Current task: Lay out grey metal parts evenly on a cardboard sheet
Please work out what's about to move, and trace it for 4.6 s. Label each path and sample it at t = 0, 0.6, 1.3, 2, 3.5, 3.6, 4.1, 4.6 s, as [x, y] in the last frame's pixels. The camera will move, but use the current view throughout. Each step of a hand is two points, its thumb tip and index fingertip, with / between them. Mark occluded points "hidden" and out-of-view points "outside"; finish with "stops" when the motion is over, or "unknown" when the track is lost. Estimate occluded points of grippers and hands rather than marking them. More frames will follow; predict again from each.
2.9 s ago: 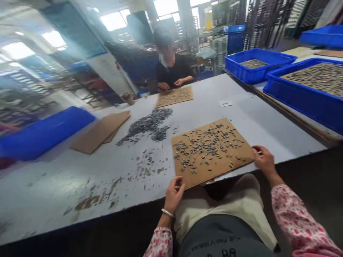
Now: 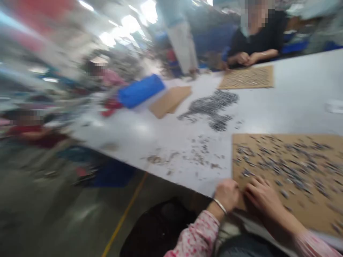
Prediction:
left hand: [244, 197]/[244, 198] [236, 182]/[237, 182] [233, 197]/[235, 197] [237, 193]/[240, 195] [242, 209]/[242, 210] [241, 210]/[241, 210] [245, 199]/[245, 199] [250, 199]/[248, 199]
right hand: [247, 190]/[244, 193] [248, 191]/[251, 189] [247, 197]/[247, 198] [256, 193]/[257, 194] [259, 211]/[261, 214] [258, 212]/[259, 215] [258, 199]/[261, 201] [271, 212]/[272, 211]

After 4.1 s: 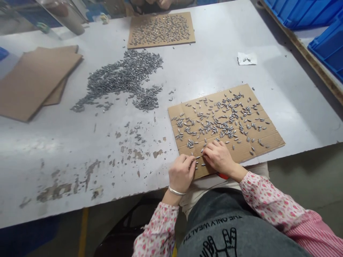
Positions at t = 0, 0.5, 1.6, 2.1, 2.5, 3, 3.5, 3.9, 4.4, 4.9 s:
left hand: [195, 161]/[196, 160] [199, 159]/[198, 159] [202, 167]/[202, 168] [202, 150]/[201, 151] [201, 154]/[200, 157] [194, 147]/[194, 146] [197, 146]/[196, 147] [200, 163]/[198, 164] [201, 161]/[199, 162] [202, 160]/[200, 161]
right hand: [204, 155]/[206, 155] [213, 158]/[214, 157] [209, 159]/[212, 159] [206, 152]/[206, 151] [210, 157]/[212, 157] [205, 147]/[207, 148] [214, 150]/[214, 152] [216, 147]/[216, 145] [216, 161]/[220, 160] [226, 156]/[228, 154]

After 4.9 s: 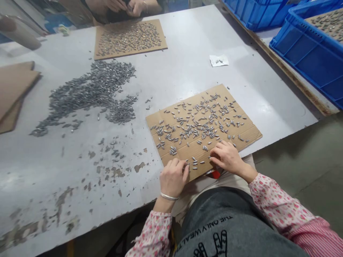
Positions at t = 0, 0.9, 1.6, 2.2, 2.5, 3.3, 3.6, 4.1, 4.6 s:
left hand: [188, 166]/[186, 167] [195, 171]/[194, 171] [190, 160]/[190, 162] [194, 165]/[192, 168] [194, 165]/[193, 167] [198, 156]/[198, 156] [203, 153]/[203, 153] [199, 159]/[197, 161] [197, 158]/[196, 160]
right hand: [211, 157]/[213, 155] [204, 165]/[205, 164] [203, 163]/[205, 163] [205, 153]/[205, 152] [201, 154]/[204, 154] [207, 155]/[207, 152] [208, 151]/[210, 150] [209, 162]/[212, 161] [209, 145]/[210, 145]

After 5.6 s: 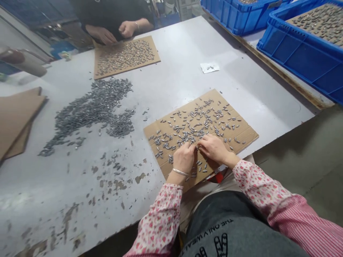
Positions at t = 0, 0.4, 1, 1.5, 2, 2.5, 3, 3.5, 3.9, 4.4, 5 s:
left hand: [195, 149]/[195, 150] [195, 150]/[195, 153] [186, 161]/[187, 157] [178, 163]/[179, 161] [184, 154]/[187, 150] [187, 158]/[188, 160] [179, 161]/[181, 158] [171, 166]/[173, 165] [176, 163]/[176, 164] [174, 162]/[175, 160] [171, 163]/[171, 162]
right hand: [199, 148]/[200, 147] [203, 150]/[204, 151] [225, 145]/[224, 147] [215, 157]/[215, 159] [213, 161]/[212, 162] [214, 155]/[216, 155] [225, 151]/[225, 149] [220, 154]/[222, 156] [221, 153]/[222, 154] [219, 146]/[218, 146] [211, 151]/[212, 152]

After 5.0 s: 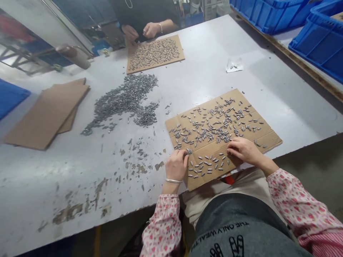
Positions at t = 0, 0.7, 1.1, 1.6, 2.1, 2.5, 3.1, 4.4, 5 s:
left hand: [187, 155]/[187, 155] [188, 157]/[189, 158] [192, 160]/[192, 161] [187, 156]/[188, 154] [189, 158]/[189, 162] [185, 155]/[185, 155] [185, 161]/[185, 162] [181, 156]/[183, 157] [182, 150]/[183, 151]
right hand: [227, 150]/[228, 151] [193, 150]/[194, 151] [195, 153]/[196, 152] [195, 152]/[196, 151] [194, 151]/[195, 151] [192, 151]/[193, 151] [191, 146]/[191, 147] [189, 147]/[190, 147] [190, 142]/[191, 142]

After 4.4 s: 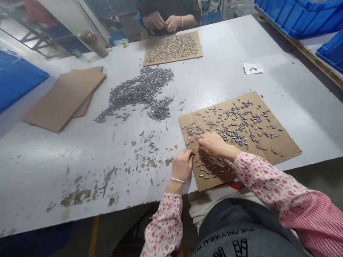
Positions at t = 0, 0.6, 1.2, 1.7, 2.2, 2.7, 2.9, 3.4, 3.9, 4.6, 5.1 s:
left hand: [192, 154]/[194, 155] [193, 148]/[194, 149] [193, 150]/[195, 148] [189, 146]/[191, 146] [193, 155]/[196, 153] [191, 150]/[192, 150] [190, 142]/[191, 141] [193, 145]/[194, 146] [189, 138]/[190, 138] [198, 144]/[199, 143] [207, 147]/[207, 148]
right hand: [201, 146]/[201, 146] [202, 141]/[203, 140] [203, 146]/[204, 145] [199, 143]/[200, 143] [196, 149]/[198, 149] [204, 144]/[205, 144] [204, 145]/[205, 145] [199, 143]/[199, 143] [200, 136]/[200, 137] [214, 146]/[214, 146] [213, 144]/[214, 144]

